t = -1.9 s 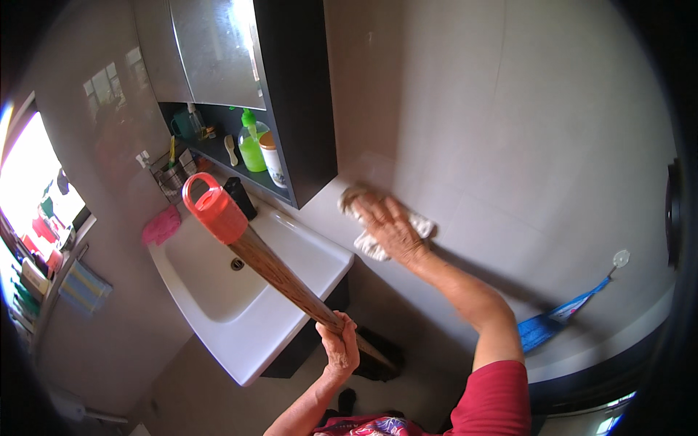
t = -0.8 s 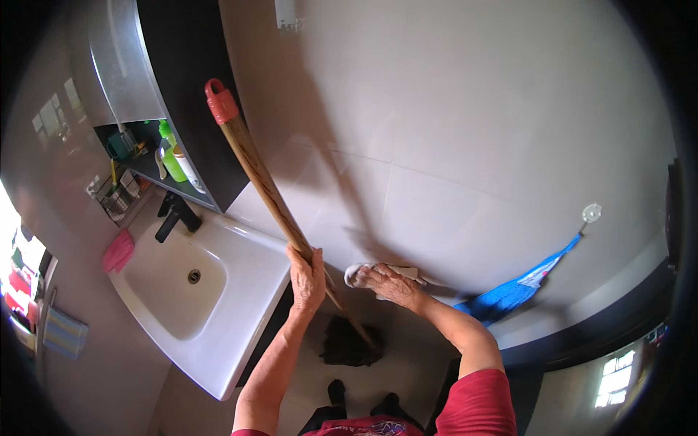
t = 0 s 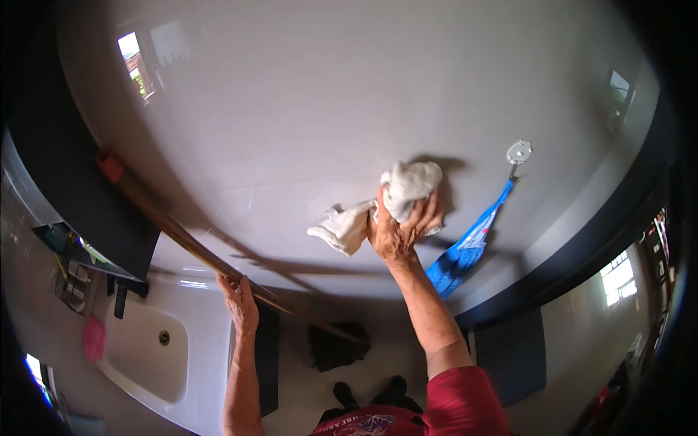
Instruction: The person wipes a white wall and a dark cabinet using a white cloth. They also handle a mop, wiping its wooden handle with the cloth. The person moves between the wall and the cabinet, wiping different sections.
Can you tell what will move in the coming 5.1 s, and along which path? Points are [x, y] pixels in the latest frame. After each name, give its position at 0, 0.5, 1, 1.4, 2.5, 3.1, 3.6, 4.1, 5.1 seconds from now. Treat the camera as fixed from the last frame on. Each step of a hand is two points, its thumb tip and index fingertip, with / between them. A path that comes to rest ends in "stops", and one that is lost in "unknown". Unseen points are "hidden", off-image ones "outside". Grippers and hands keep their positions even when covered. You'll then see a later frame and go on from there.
white cloth: [390, 202] [423, 260] [308, 211] [366, 281] [502, 253] [491, 252] [555, 164] [472, 240] [444, 233]
blue hand towel: [464, 253] [464, 253] [464, 253] [464, 253] [470, 266] [526, 201] [521, 210] [504, 200] [518, 170]
left hand: [244, 279]/[221, 265] [250, 318]/[227, 303] [273, 320]/[259, 305] [312, 307]/[308, 297] [432, 314]/[434, 299] [500, 189]/[507, 175] [488, 191]/[498, 176] [466, 212]/[475, 182] [420, 263]/[416, 231]
right hand: [372, 204]/[381, 185] [407, 245]/[440, 235] [293, 233]/[289, 217] [353, 296]/[344, 288] [508, 248]/[519, 231] [506, 240]/[510, 226] [550, 171]/[562, 153] [456, 252]/[456, 247] [426, 245]/[431, 230]

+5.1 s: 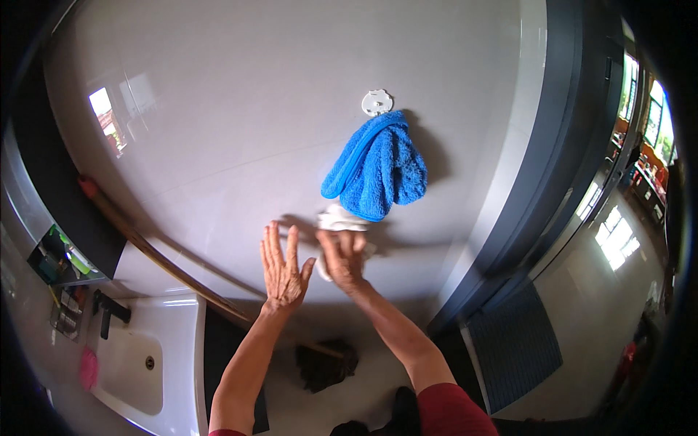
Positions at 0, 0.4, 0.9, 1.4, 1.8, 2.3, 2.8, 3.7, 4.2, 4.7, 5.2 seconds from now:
white cloth: [340, 231] [339, 231] [322, 233] [395, 197] [284, 237] [419, 209] [429, 257] [456, 267] [480, 223] [454, 275] [461, 257]
left hand: [313, 259]/[292, 227] [298, 275]/[279, 254] [297, 268]/[272, 250] [297, 263]/[273, 247] stops
right hand: [328, 246]/[321, 229] [333, 225]/[324, 210] [315, 250]/[303, 237] [393, 192]/[396, 177] [281, 246]/[267, 238] [416, 209]/[428, 196] [432, 252]/[438, 242] [443, 264]/[444, 260] [469, 221]/[470, 211] [441, 278]/[443, 273] [451, 256]/[451, 250]

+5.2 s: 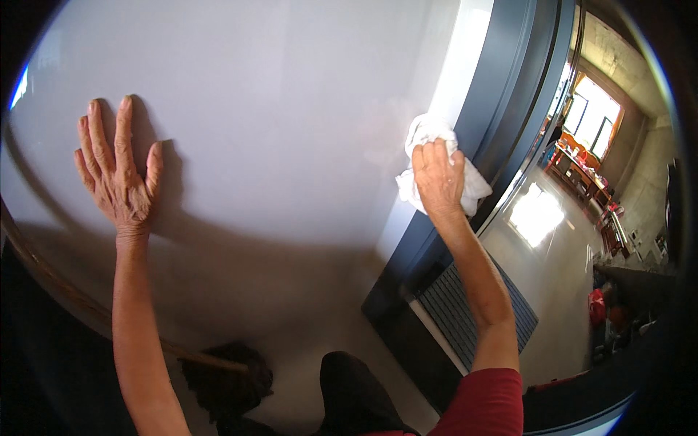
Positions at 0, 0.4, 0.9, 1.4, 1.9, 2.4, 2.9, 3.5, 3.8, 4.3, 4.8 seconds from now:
white cloth: [436, 163] [397, 238] [393, 258] [472, 85] [425, 92] [376, 184] [370, 165] [347, 257] [337, 194] [341, 279] [321, 309]
right hand: [421, 165]/[420, 156] [380, 245]/[383, 243] [382, 268]/[381, 261] [453, 75]/[448, 66] [418, 88]/[426, 74] [360, 174]/[383, 167] [349, 170]/[375, 153] [348, 244]/[367, 240] [315, 204]/[342, 184] [347, 270]/[360, 270] [341, 298]/[336, 298]

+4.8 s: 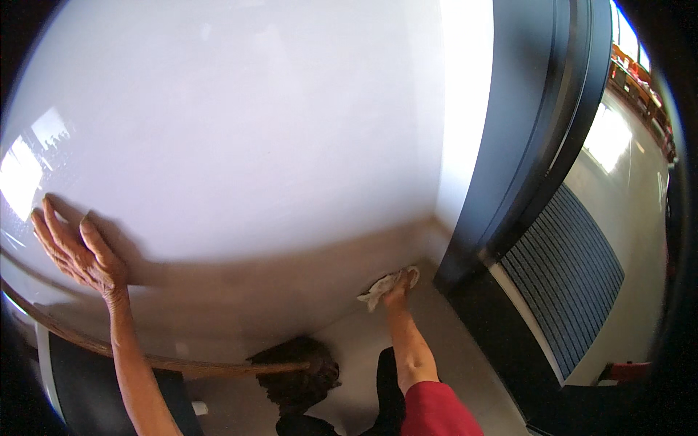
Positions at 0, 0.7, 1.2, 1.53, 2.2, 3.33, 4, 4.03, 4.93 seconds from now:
white cloth: [387, 286] [316, 224] [386, 251] [381, 278] [288, 187] [116, 199] [61, 208] [61, 212] [238, 309]
wooden-handled mop: [93, 344] [93, 344] [93, 344] [93, 344] [93, 344] [93, 344] [96, 315] [94, 311] [98, 323]
left hand: [85, 219]/[49, 198] [88, 211]/[49, 193] [86, 214]/[48, 195] [89, 216]/[50, 199] [97, 206]/[60, 189] [60, 269]/[29, 266] [90, 313]/[105, 315] [91, 312]/[106, 314] [85, 316]/[100, 317]
right hand: [408, 270]/[404, 269] [304, 238]/[306, 221] [402, 241]/[412, 234] [401, 261]/[400, 256] [286, 198]/[263, 179] [115, 209]/[83, 214] [58, 212]/[37, 213] [58, 218]/[39, 220] [248, 318]/[235, 315]

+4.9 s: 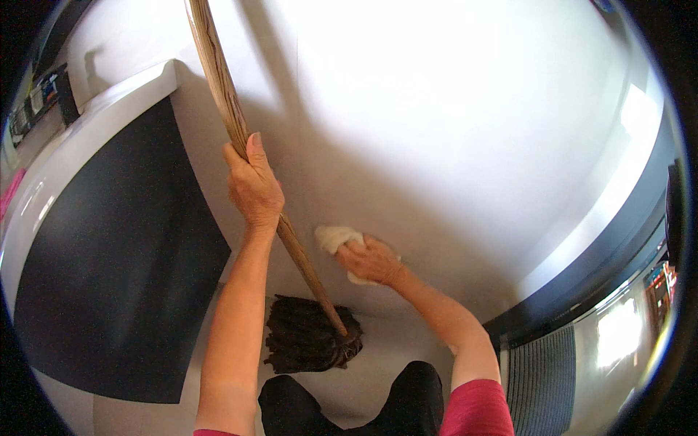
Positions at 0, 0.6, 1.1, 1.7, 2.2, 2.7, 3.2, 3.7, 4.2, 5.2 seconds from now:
white cloth: [349, 249] [390, 223] [397, 290] [376, 163] [361, 281] [493, 236] [494, 223] [506, 229] [518, 253] [650, 132]
wooden-handled mop: [246, 153] [238, 144] [235, 146] [242, 147] [235, 140] [225, 146] [303, 156] [529, 258] [515, 214] [537, 232]
left hand: [255, 134]/[255, 149] [248, 135]/[251, 146] [245, 134]/[249, 148] [250, 133]/[251, 147] [244, 127]/[249, 141] [232, 140]/[237, 149] [332, 201]/[329, 198] [522, 288]/[508, 260] [513, 245]/[499, 227] [519, 273]/[503, 255]
right hand: [351, 261]/[342, 251] [377, 238]/[378, 229] [394, 300]/[388, 297] [367, 183]/[362, 161] [356, 294]/[346, 287] [466, 245]/[478, 228] [470, 230]/[486, 215] [489, 245]/[502, 231] [519, 258]/[533, 244] unknown

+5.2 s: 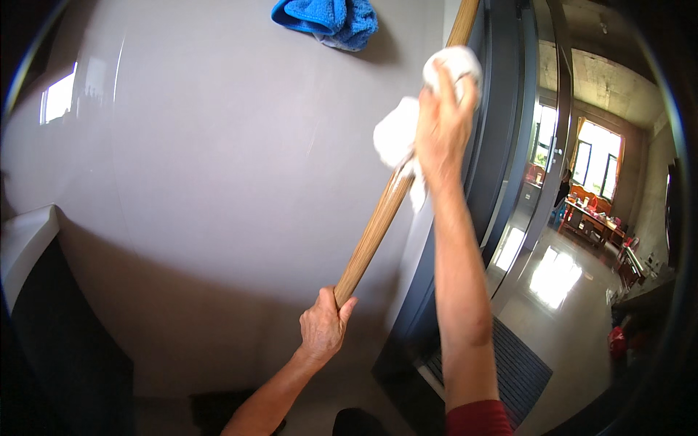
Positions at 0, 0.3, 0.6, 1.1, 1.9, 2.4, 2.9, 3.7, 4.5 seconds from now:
white cloth: [420, 118] [367, 225] [379, 191] [291, 264] [240, 343] [231, 380] [258, 392] [253, 320] [267, 304]
wooden-handled mop: [360, 259] [362, 250] [349, 261] [307, 255] [229, 261] [193, 280] [199, 282] [232, 275] [239, 249]
left hand: [354, 299]/[334, 291] [350, 300]/[329, 292] [349, 297]/[326, 290] [260, 288]/[235, 247] [247, 243]/[247, 243] [202, 244]/[203, 242] [210, 243]/[213, 241] [244, 287]/[222, 225] [278, 297]/[248, 263]
right hand: [417, 97]/[429, 71] [363, 229]/[377, 194] [373, 157]/[398, 131] [287, 247]/[306, 228] [233, 335]/[240, 305] [227, 380]/[228, 359] [252, 389]/[249, 367] [270, 305]/[283, 271] [239, 166]/[263, 135]

